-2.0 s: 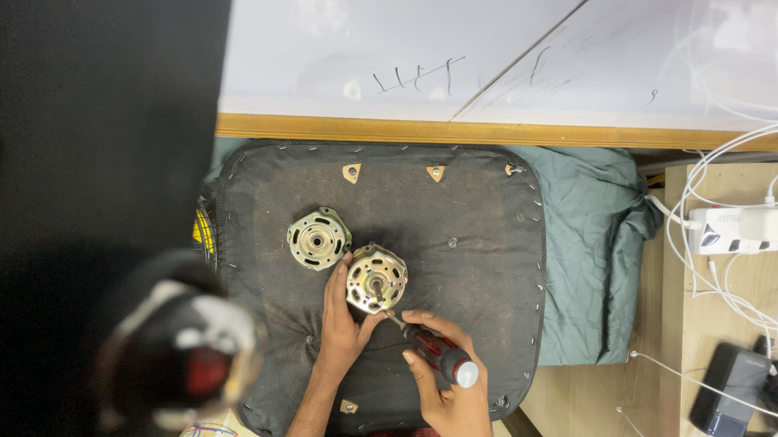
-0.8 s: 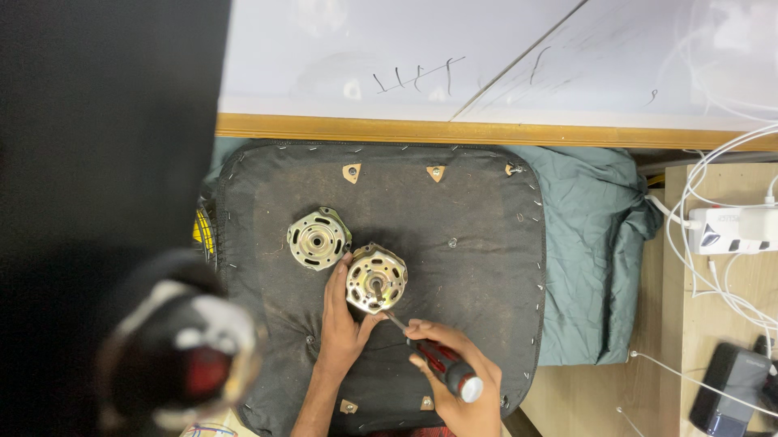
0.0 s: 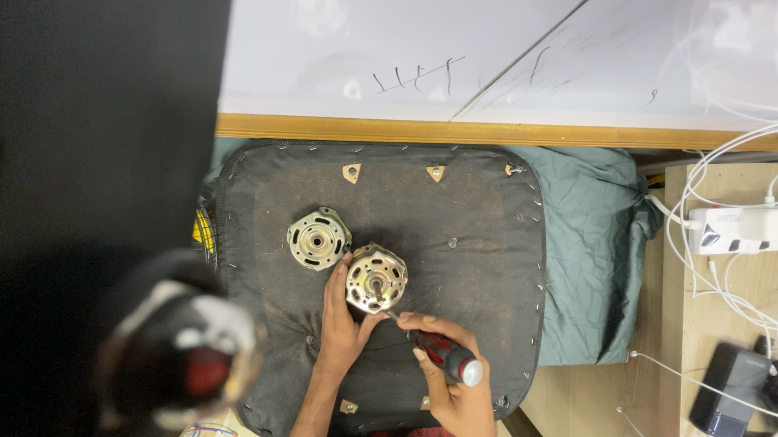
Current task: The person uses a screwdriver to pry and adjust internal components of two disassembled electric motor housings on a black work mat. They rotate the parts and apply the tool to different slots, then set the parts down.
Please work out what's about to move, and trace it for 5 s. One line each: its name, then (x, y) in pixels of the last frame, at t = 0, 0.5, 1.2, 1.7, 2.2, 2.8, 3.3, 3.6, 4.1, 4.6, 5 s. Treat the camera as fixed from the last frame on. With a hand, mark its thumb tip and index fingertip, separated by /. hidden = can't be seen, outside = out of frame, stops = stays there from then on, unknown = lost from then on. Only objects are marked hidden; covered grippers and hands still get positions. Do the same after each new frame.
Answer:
right hand: (410, 353)/(428, 323) (405, 352)/(431, 319) (416, 353)/(442, 320) (400, 354)/(421, 325) (401, 354)/(425, 322) (411, 358)/(430, 327) (411, 352)/(442, 321) (408, 353)/(436, 322) (411, 353)/(436, 319) (416, 347)/(437, 317) (417, 346)/(443, 313)

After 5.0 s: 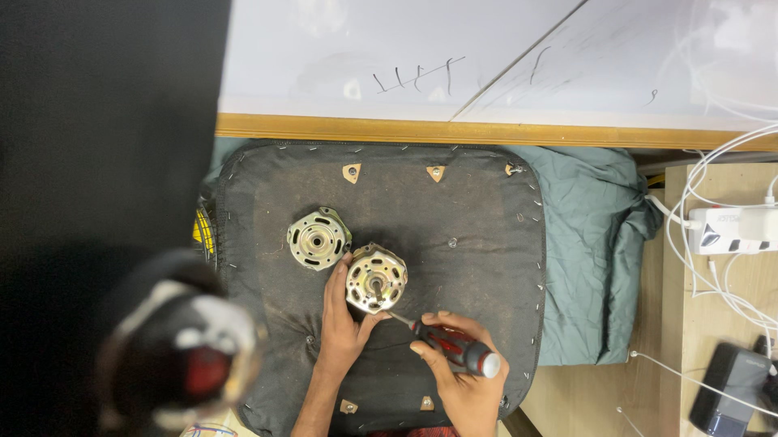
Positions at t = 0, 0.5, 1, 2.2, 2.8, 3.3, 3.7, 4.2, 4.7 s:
red and black screwdriver: (450, 344) (446, 338) (435, 349) (440, 341) (447, 336) (429, 348) (431, 351) (435, 343) (431, 348)
right hand: (417, 345)/(443, 312) (414, 347)/(439, 312) (408, 347)/(423, 318) (412, 341)/(431, 315) (415, 338)/(437, 309) (398, 351)/(423, 320) (395, 349)/(419, 321) (410, 349)/(431, 316) (402, 347)/(424, 316)

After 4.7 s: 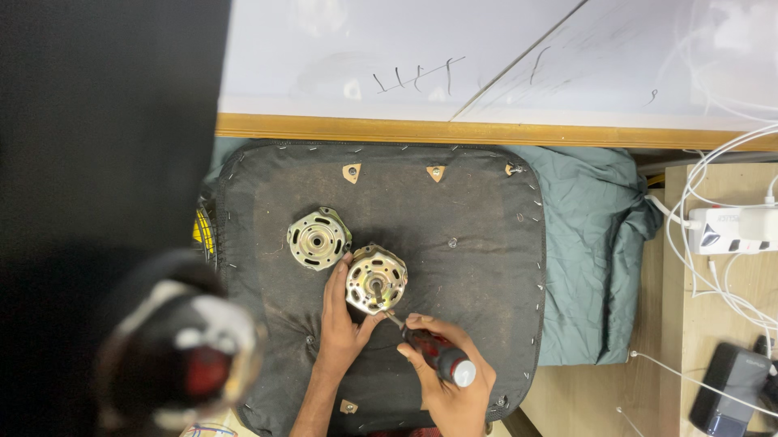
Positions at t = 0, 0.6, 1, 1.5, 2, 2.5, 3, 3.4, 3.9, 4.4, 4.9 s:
right hand: (403, 347)/(425, 317) (403, 355)/(418, 322) (405, 353)/(425, 324) (409, 348)/(435, 316) (410, 352)/(430, 315) (410, 347)/(435, 319) (408, 350)/(430, 316) (405, 351)/(421, 323) (398, 348)/(426, 321) (412, 350)/(435, 319) (409, 352)/(424, 332)

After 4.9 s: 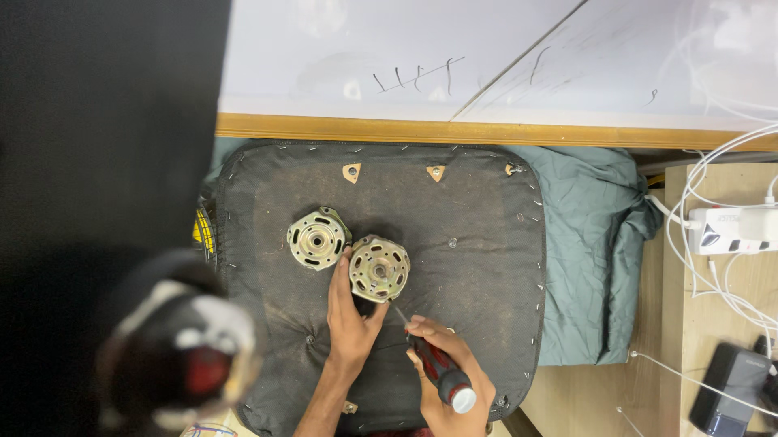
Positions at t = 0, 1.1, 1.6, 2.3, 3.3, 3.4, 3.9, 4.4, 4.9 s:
red and black screwdriver: (434, 361) (438, 346) (424, 343) (436, 340) (433, 348) (439, 345) (437, 346) (447, 340) (442, 341)
right hand: (410, 351)/(424, 332) (413, 342)/(431, 315) (395, 340)/(420, 315) (402, 336)/(428, 311) (401, 344)/(428, 317) (405, 345)/(433, 314) (411, 343)/(430, 318) (413, 340)/(442, 315) (415, 337)/(439, 311)

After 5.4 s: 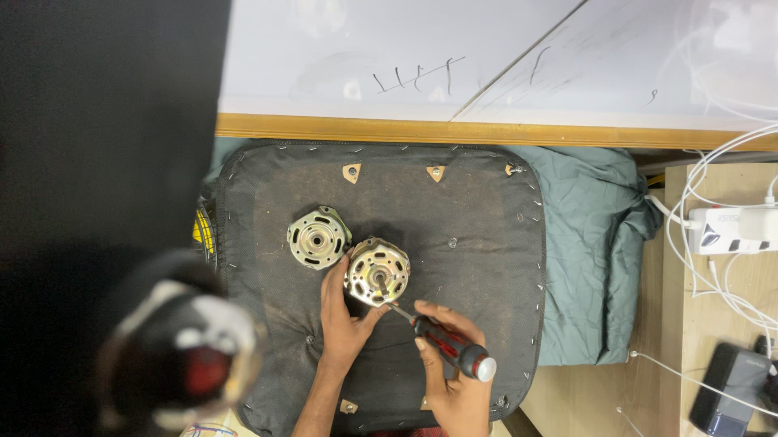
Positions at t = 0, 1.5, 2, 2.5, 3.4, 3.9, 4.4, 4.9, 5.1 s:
red and black screwdriver: (446, 341) (436, 363) (439, 363) (468, 337) (489, 295) (485, 288) (490, 289) stops
motor housing with shaft: (378, 273) (378, 272) (378, 272) (371, 275) (383, 276) (388, 275) (396, 277) stops
left hand: (391, 304)/(346, 259) (371, 297)/(348, 257) (404, 294)/(348, 253) (374, 296)/(345, 255) (391, 300)/(393, 258) (406, 293)/(409, 262) (409, 296)/(407, 263) (420, 317)/(421, 276) (412, 313)/(419, 274)
right hand: (412, 344)/(438, 314) (405, 361)/(423, 332) (408, 358)/(430, 335) (448, 343)/(469, 322) (495, 297)/(495, 284) (494, 288)/(491, 276) (499, 291)/(496, 278) stops

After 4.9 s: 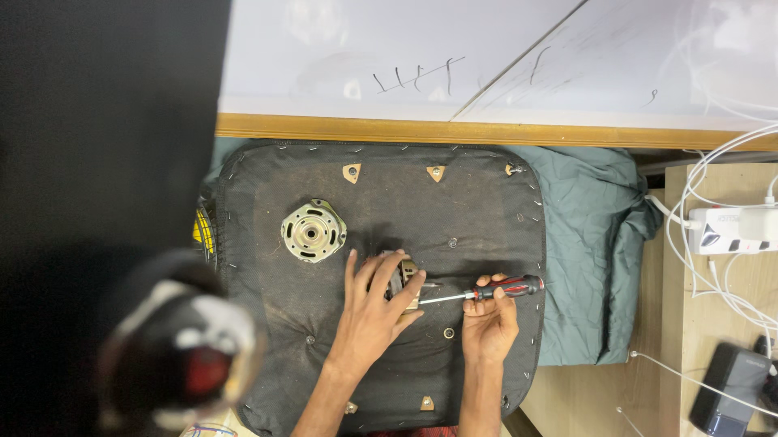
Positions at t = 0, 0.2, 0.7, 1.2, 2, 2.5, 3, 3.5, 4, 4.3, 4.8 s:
red and black screwdriver: (492, 289) (493, 289) (470, 287) (474, 291) (467, 297) (476, 303) (476, 298) (476, 292) stops
motor housing with shaft: (400, 282) (398, 282) (369, 275) (374, 279) (366, 285) (375, 285) (375, 285) (375, 285) (374, 284) (369, 283) (372, 277)
left hand: (421, 317)/(422, 275) (412, 312)/(420, 274) (392, 294)/(377, 259) (400, 303)/(383, 261) (390, 304)/(371, 266) (400, 306)/(389, 272) (401, 305)/(388, 271) (399, 303)/(388, 272) (398, 302)/(386, 270) (397, 299)/(379, 268) (399, 301)/(399, 278)
right hand: (501, 292)/(498, 279) (500, 292)/(497, 280) (477, 293)/(475, 279) (486, 300)/(482, 279) (467, 298)/(471, 285) (480, 299)/(479, 291) (485, 299)/(478, 286) (486, 298)/(478, 282) (486, 295)/(478, 275) (475, 298)/(475, 284) (487, 292)/(479, 280)

